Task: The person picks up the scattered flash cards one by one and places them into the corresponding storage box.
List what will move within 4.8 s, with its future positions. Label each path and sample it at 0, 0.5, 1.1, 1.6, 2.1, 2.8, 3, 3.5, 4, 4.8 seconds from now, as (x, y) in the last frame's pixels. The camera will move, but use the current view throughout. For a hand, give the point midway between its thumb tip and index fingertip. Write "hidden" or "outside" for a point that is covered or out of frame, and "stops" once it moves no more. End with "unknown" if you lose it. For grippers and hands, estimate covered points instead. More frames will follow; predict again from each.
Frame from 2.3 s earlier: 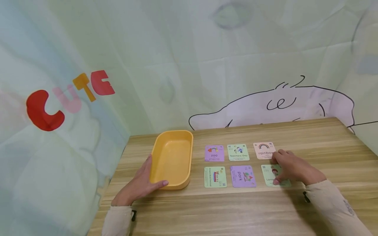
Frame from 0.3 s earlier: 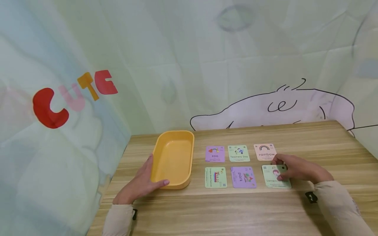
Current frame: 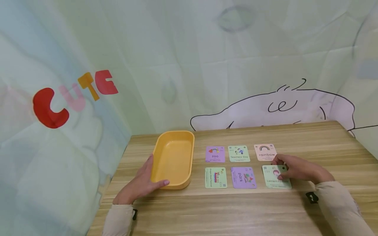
green Lantern Festival flash card: (276, 176) (277, 176) (278, 176) (279, 176) (279, 176) (279, 176) (279, 176) (279, 174) (276, 169) (267, 162)
right hand: (266, 172) (266, 172) (267, 170) (268, 170) (269, 170) (268, 169) (268, 169) (268, 166) (265, 162) (256, 155)

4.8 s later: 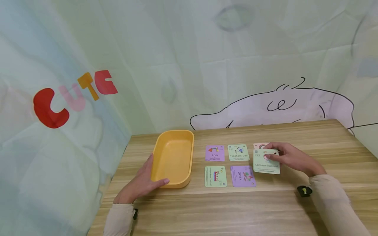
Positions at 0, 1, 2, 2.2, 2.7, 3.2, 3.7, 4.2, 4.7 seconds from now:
green Lantern Festival flash card: (266, 161) (252, 157) (240, 156) (238, 156) (230, 155) (223, 155) (214, 156) (208, 156) (204, 157)
right hand: (256, 154) (241, 151) (230, 149) (228, 148) (220, 148) (213, 148) (205, 148) (199, 149) (195, 150)

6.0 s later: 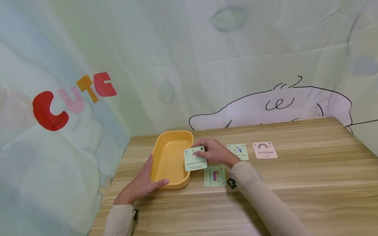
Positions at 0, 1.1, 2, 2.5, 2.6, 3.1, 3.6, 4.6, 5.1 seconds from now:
green Lantern Festival flash card: (196, 159) (188, 160) (184, 160) (183, 160) (181, 160) (179, 161) (176, 162) stops
right hand: (186, 152) (179, 153) (175, 154) (174, 154) (173, 154) (171, 154) (168, 155) stops

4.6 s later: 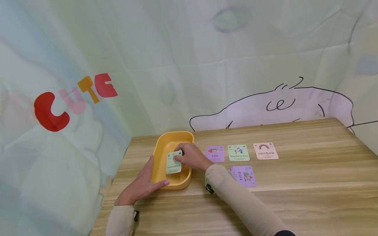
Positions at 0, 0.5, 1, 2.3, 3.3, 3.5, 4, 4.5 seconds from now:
green Lantern Festival flash card: (174, 163) (174, 162) (175, 163) (175, 172) stops
right hand: (168, 156) (168, 156) (168, 155) (168, 156) (167, 158) (168, 158) (172, 156) (178, 155)

